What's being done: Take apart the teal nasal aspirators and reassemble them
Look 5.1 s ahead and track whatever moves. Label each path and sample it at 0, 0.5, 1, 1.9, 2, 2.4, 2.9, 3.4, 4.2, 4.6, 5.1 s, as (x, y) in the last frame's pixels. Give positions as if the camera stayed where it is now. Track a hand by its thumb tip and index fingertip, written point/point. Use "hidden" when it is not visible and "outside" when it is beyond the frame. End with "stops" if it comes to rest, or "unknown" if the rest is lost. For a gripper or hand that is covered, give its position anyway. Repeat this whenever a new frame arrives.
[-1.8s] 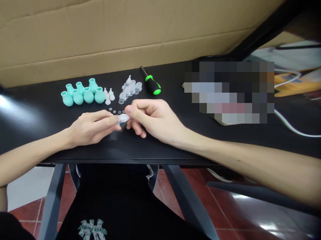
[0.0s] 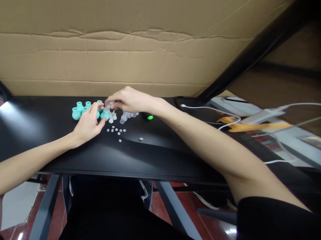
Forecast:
clear nozzle with white tip: (109, 106) (107, 110) (109, 108) hidden hidden hidden (108, 112) (111, 112) (113, 107) (105, 114) (104, 115)
teal aspirator bulb: (105, 115) (105, 118) (105, 117) (106, 118) (105, 119) (102, 110) (106, 119) (107, 118) (107, 121) (98, 119) (99, 119)
left hand: (103, 119)/(104, 108) (106, 116)/(104, 106) (108, 117)/(108, 105) (107, 117)/(109, 105) (106, 117)/(109, 104) (103, 117)/(108, 101) (105, 115)/(108, 100) (111, 118)/(108, 99) (110, 115)/(106, 91) (98, 106)/(99, 95) (98, 110)/(101, 102)
right hand: (112, 106)/(105, 109) (113, 105)/(104, 110) (113, 106)/(108, 110) (109, 109)/(109, 112) (109, 109)/(109, 113) (109, 110)/(109, 113) (116, 110)/(110, 108) (116, 109)/(117, 113) (117, 103)/(114, 111) (113, 110)/(109, 115) (107, 115)/(106, 118)

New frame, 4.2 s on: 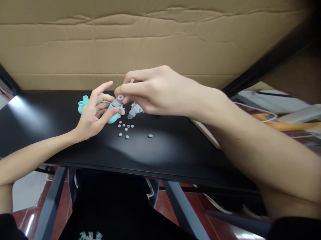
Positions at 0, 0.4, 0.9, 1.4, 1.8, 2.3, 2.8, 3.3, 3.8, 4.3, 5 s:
clear nozzle with white tip: (120, 99) (111, 107) (110, 109) (111, 105) (113, 102) (114, 104) (116, 106) (114, 109) (115, 113) (110, 111) (116, 105)
teal aspirator bulb: (113, 115) (104, 112) (104, 113) (103, 117) (100, 110) (99, 113) (100, 116) (102, 117) (103, 120) (102, 116) (107, 115)
left hand: (117, 108)/(112, 82) (103, 99)/(105, 87) (104, 103)/(107, 94) (106, 104)/(109, 97) (112, 108)/(110, 96) (112, 112)/(107, 90) (114, 119)/(114, 94) (111, 116)/(113, 94) (112, 120)/(117, 96) (110, 115)/(111, 90) (116, 116)/(115, 109)
right hand: (125, 95)/(121, 104) (120, 103)/(115, 109) (113, 108)/(111, 112) (113, 114)/(108, 117) (111, 103)/(107, 102) (117, 104)/(102, 97) (121, 106)/(108, 105) (121, 104)/(109, 108) (121, 111)/(119, 118) (114, 110)/(117, 115) (119, 95)/(126, 106)

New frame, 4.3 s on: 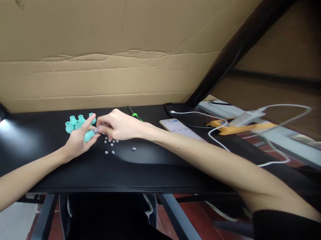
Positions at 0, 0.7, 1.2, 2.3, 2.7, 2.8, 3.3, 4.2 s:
clear nozzle with white tip: (97, 131) (100, 127) (100, 127) (104, 129) (105, 129) (105, 129) (107, 130) (104, 126)
teal aspirator bulb: (89, 136) (94, 135) (95, 136) (95, 136) (96, 136) (95, 136) (97, 136) (93, 134)
left hand: (98, 134)/(95, 114) (102, 135)/(101, 129) (103, 135)/(97, 140) (105, 137)/(98, 140) (107, 140)/(101, 136) (106, 138)/(100, 139) (108, 143)/(102, 134) (103, 136)/(99, 132)
right hand: (100, 130)/(103, 134) (100, 119)/(109, 126) (98, 121)/(107, 125) (107, 124)/(108, 128) (108, 125)/(109, 128) (108, 126)/(109, 129) (110, 127)/(110, 130) (104, 126)/(107, 127)

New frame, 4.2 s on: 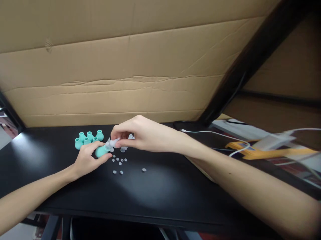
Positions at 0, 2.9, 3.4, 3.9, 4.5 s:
clear nozzle with white tip: (113, 144) (116, 119) (118, 118) (122, 105) (105, 135)
teal aspirator bulb: (102, 151) (116, 127) (117, 126) (113, 118) (102, 150)
right hand: (113, 144)/(116, 146) (118, 124)/(115, 119) (117, 123)/(116, 119) (116, 117)/(117, 110) (96, 127)/(102, 132)

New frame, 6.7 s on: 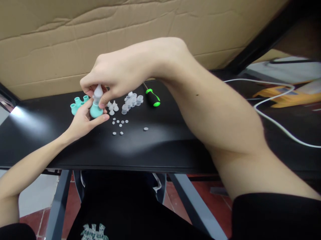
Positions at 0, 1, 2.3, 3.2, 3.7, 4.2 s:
clear nozzle with white tip: (98, 94) (89, 109) (100, 86) (119, 75) (122, 72) (123, 74)
teal aspirator bulb: (96, 111) (85, 116) (95, 105) (122, 84) stops
left hand: (111, 117)/(103, 107) (105, 116)/(92, 118) (113, 113)/(101, 105) (106, 113)/(105, 103) (107, 112)/(106, 106) (95, 96)/(96, 98)
right hand: (100, 105)/(96, 98) (90, 118)/(85, 109) (103, 97)/(97, 90) (115, 77)/(118, 74) (123, 72)/(121, 73) (113, 74)/(111, 67)

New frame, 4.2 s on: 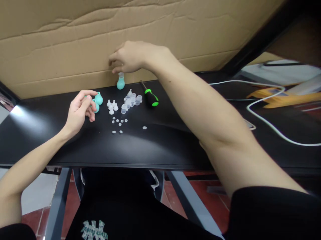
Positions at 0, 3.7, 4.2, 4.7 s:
teal aspirator bulb: (98, 99) (99, 110) (100, 109) (91, 109)
left hand: (96, 95)/(96, 97) (107, 109)/(104, 107) (111, 109)/(106, 108) (104, 109)/(97, 115)

